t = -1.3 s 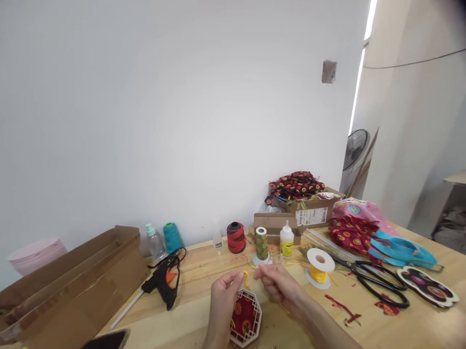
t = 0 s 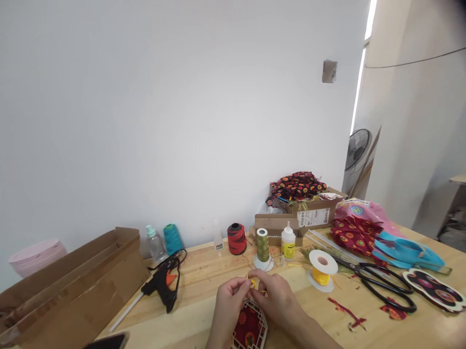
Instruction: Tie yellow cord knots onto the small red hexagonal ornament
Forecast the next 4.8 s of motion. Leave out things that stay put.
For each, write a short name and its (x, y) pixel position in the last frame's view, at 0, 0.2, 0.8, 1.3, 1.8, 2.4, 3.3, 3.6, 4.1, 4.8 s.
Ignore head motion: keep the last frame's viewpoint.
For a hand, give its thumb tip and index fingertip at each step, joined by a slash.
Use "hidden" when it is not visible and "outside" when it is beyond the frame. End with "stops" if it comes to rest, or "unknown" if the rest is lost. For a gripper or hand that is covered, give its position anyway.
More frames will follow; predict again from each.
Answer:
left hand: (252, 280)/(254, 284) (250, 279)/(255, 283) (250, 279)/(246, 265) (251, 279)/(244, 259) (251, 279)/(246, 264) (250, 279)/(245, 263) (252, 282)/(246, 267) (250, 280)/(242, 267) (252, 280)/(246, 268) (253, 282)/(252, 275)
right hand: (254, 288)/(248, 278) (254, 284)/(250, 280) (255, 282)/(251, 282) (255, 278)/(249, 280) (258, 278)/(261, 285) (251, 289)/(254, 280) (257, 277)/(259, 294) (261, 266)/(258, 276) (270, 257)/(267, 262) (257, 278)/(253, 285)

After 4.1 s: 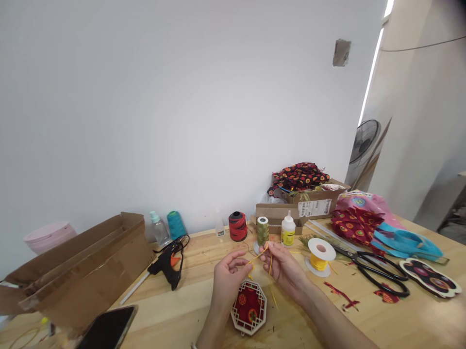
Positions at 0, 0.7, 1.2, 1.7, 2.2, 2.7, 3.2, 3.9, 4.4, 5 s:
red ornament with wooden lattice frame: (249, 307) (249, 309) (249, 312) (247, 313) (251, 310) (250, 310) (254, 315) (254, 311) (256, 313) (256, 315)
yellow cord: (255, 260) (253, 268) (253, 270) (252, 265) (254, 261) (250, 263) (252, 269) (253, 265) (257, 268) (256, 269)
left hand: (251, 263)/(245, 253) (252, 265)/(252, 259) (254, 267)/(256, 267) (254, 266)/(253, 267) (254, 264)/(256, 266) (254, 263)/(256, 265) (250, 262)/(250, 273) (252, 262)/(256, 259) (257, 264)/(260, 262) (254, 263)/(260, 261)
right hand: (269, 243)/(266, 247) (256, 262)/(252, 268) (257, 261)/(254, 268) (258, 261)/(256, 267) (259, 253)/(261, 262) (255, 257)/(256, 267) (256, 259)/(253, 264) stops

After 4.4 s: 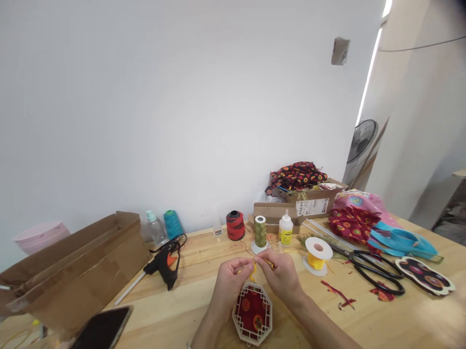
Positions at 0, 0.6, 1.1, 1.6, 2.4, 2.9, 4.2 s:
red ornament with wooden lattice frame: (253, 313) (253, 315) (251, 314) (253, 316) (252, 315) (247, 302) (253, 301)
yellow cord: (254, 268) (253, 269) (250, 267) (253, 268) (252, 272) (239, 255) (245, 264)
left hand: (254, 263)/(257, 262) (252, 263)/(257, 261) (250, 261)/(256, 260) (252, 264)/(256, 262) (253, 265)/(256, 266) (237, 257)/(235, 268) (247, 261)/(248, 265)
right hand: (258, 257)/(254, 263) (255, 258)/(253, 262) (255, 257)/(252, 260) (256, 257)/(254, 264) (256, 257)/(254, 263) (270, 241)/(267, 232) (250, 253)/(249, 264)

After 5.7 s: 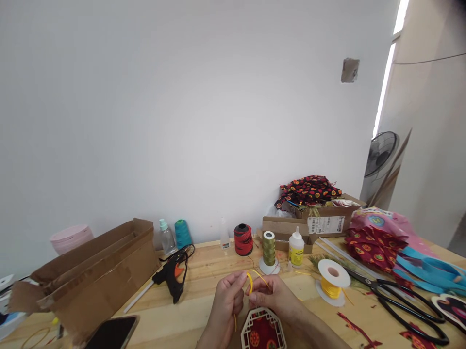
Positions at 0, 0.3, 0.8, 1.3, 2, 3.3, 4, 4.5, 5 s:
yellow cord: (250, 279) (252, 283) (256, 286) (257, 285) (255, 287) (254, 285) (256, 286) (258, 286) (255, 283)
left hand: (246, 273)/(249, 282) (251, 278)/(253, 279) (257, 282)/(261, 284) (258, 283)/(262, 288) (256, 283)/(257, 284) (253, 280)/(249, 271) (256, 282)/(251, 268) (256, 281)/(251, 267) (251, 278)/(245, 267)
right hand: (251, 296)/(246, 296) (265, 265)/(265, 283) (262, 282)/(252, 271) (256, 287)/(251, 281) (258, 284)/(255, 284) (252, 282)/(252, 279) (257, 279)/(257, 283) (258, 274)/(260, 283) (263, 273)/(265, 273)

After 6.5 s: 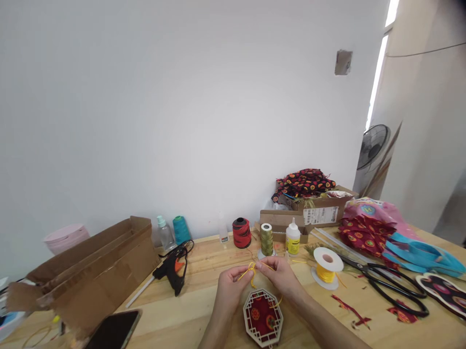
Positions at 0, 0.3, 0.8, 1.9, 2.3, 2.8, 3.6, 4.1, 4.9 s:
left hand: (253, 271)/(254, 266) (256, 272)/(257, 272) (256, 273)/(257, 276) (255, 273)/(256, 274) (256, 274)/(259, 274) (254, 269)/(259, 279) (252, 272)/(255, 268) (253, 273)/(255, 272) (252, 272)/(255, 272)

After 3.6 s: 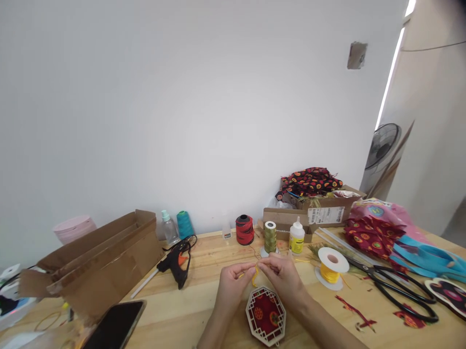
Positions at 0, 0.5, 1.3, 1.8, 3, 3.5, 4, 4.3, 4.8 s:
red ornament with wooden lattice frame: (266, 315) (267, 317) (267, 319) (269, 319) (273, 323) (272, 319) stops
left hand: (257, 269)/(259, 266) (257, 270)/(259, 269) (256, 269)/(259, 269) (256, 268)/(257, 271) (256, 270)/(258, 272) (256, 266)/(257, 270) (259, 269)/(263, 267) (262, 271)/(266, 274) (258, 270)/(260, 271)
right hand: (261, 262)/(257, 267) (262, 262)/(258, 268) (262, 262)/(260, 272) (260, 264)/(259, 268) (258, 269)/(260, 277) (256, 269)/(258, 275) (259, 264)/(260, 270) (259, 262)/(259, 269) (266, 256)/(268, 268)

